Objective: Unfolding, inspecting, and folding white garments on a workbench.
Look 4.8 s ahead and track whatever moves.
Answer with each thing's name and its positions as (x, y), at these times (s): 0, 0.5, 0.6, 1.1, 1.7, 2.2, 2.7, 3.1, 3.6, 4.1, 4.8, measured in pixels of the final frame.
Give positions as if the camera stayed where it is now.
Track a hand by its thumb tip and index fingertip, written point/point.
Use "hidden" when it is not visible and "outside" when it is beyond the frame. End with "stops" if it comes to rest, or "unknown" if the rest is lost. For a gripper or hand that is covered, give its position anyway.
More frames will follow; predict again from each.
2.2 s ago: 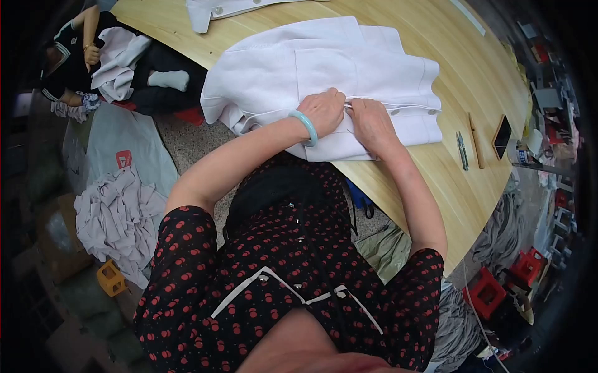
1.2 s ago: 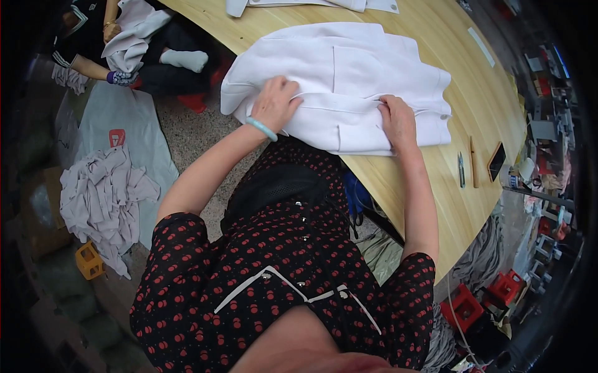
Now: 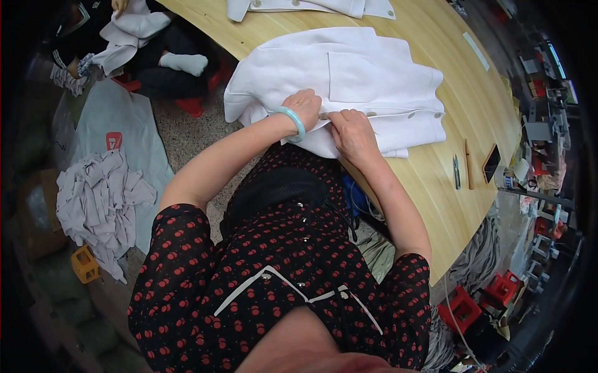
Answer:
left hand: (315, 114)/(312, 108) (319, 108)/(318, 104) (322, 112)/(318, 109) (328, 103)/(324, 108) (326, 119)/(320, 108) (323, 116)/(321, 110) (320, 114)/(320, 109) (321, 118)/(321, 113) (325, 120)/(323, 114) (325, 113)/(319, 110) (326, 108)/(318, 106)
right hand: (335, 125)/(332, 120) (336, 123)/(333, 117) (337, 122)/(334, 116) (337, 112)/(336, 105) (336, 117)/(337, 114) (336, 118)/(335, 116) (337, 117)/(336, 115) (336, 120)/(335, 118) (337, 120)/(336, 116) (333, 117)/(337, 117) (337, 121)/(335, 115)

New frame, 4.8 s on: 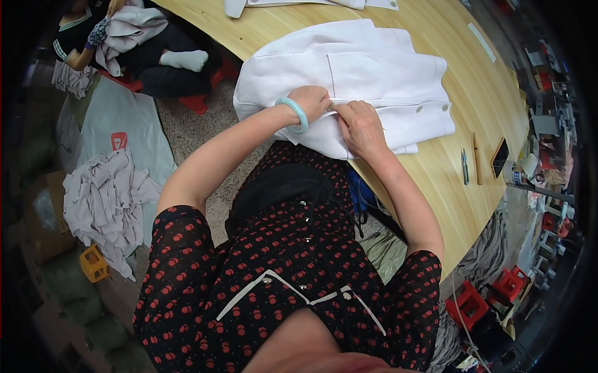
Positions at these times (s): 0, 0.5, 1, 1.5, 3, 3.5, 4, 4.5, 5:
white buttoned jacket: (343, 85) (342, 85) (342, 85) (342, 86) (343, 85) (350, 86) (360, 86) (358, 75) (357, 79)
pointed wooden stick: (477, 159) (477, 159) (477, 159) (477, 159) (477, 159) (477, 159) (477, 159) (479, 155) (402, 137)
left hand: (329, 103)/(321, 101) (332, 98)/(325, 103) (335, 111)/(325, 107) (331, 113)/(326, 107) (327, 112)/(326, 108) (332, 108)/(323, 106) (322, 104)/(328, 92) (336, 92)/(346, 82) (359, 87)/(355, 87)
right hand: (342, 116)/(339, 110) (343, 113)/(341, 107) (345, 110)/(346, 110) (343, 113)/(345, 113) (345, 116)/(344, 114) (342, 116)/(341, 113) (458, 129)/(471, 122) (474, 163)/(481, 160) (400, 152)/(404, 146)

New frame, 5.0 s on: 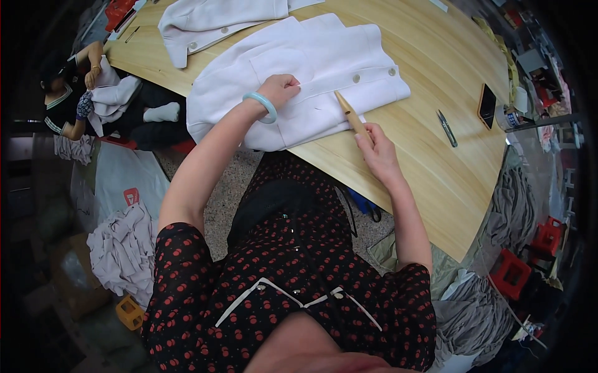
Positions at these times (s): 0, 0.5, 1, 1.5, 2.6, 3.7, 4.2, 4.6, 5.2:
white buttoned jacket: (295, 82) (298, 80) (299, 79) (297, 77) (282, 83) (267, 86) (265, 88) (268, 91) (260, 97)
pointed wooden stick: (354, 119) (336, 113) (331, 109) (324, 101) (345, 113) (273, 116) (265, 114) (296, 118) (231, 146)
left hand: (298, 89)/(298, 90) (309, 84)/(307, 83) (318, 99)/(314, 96) (302, 94)/(299, 95) (264, 109)/(262, 98) (259, 109)/(257, 106) (261, 116)/(259, 113) (223, 137)/(223, 131) (216, 134)/(217, 133)
right hand: (358, 135)/(363, 129) (341, 127)/(344, 118) (336, 124)/(344, 114) (327, 113)/(337, 108) (347, 121)/(348, 128) (282, 129)/(287, 121) (277, 121)/(270, 128) (309, 129)/(315, 122) (248, 153)/(253, 146)

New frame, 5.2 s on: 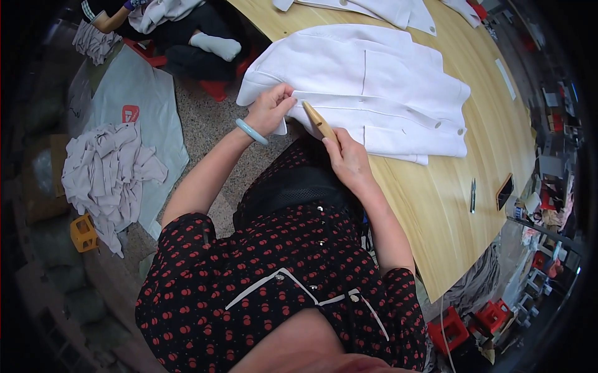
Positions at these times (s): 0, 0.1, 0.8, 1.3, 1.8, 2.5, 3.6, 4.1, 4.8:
white buttoned jacket: (359, 90) (359, 89) (360, 89) (378, 93) (389, 94) (398, 97) stops
pointed wooden stick: (321, 126) (320, 124) (314, 130) (397, 135) (467, 180) (467, 188) stops
left hand: (294, 100)/(294, 98) (295, 100)/(295, 99) (300, 106)/(300, 106) (283, 100)/(281, 99) (384, 104)/(384, 99) (382, 108)/(378, 100) (392, 100)/(384, 100) (395, 107)/(384, 103) (392, 117)/(391, 112)
right hand: (327, 139)/(331, 133) (325, 137)/(330, 131) (320, 119)/(304, 128) (398, 151)/(403, 144) (465, 185)/(471, 182) (398, 127)/(396, 125) (405, 122)/(401, 118) (398, 118)/(398, 115) (402, 122)/(402, 122)

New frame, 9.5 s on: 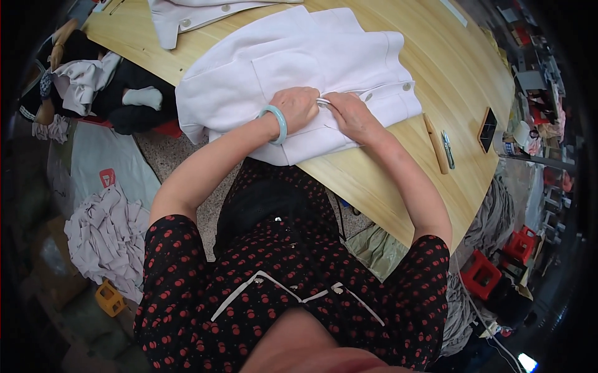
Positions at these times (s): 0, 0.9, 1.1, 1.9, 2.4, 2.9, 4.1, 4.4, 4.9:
white buttoned jacket: (299, 84) (304, 86) (301, 84) (296, 85) (285, 87) (281, 85) (295, 79) (287, 82) (279, 85)
left hand: (313, 103)/(308, 102) (312, 107)/(309, 103) (310, 102)/(305, 101) (288, 99)/(285, 95) (248, 115)/(247, 103) (264, 105)/(256, 100) (276, 98)/(268, 101) (276, 115)/(268, 106) (273, 113)/(270, 110)
right hand: (329, 108)/(324, 102) (329, 104)/(323, 100) (332, 105)/(325, 99) (332, 120)/(331, 112) (317, 107)/(310, 96) (286, 117)/(280, 108) (283, 111)/(284, 107) (284, 115)/(286, 112) (287, 111)/(290, 110)

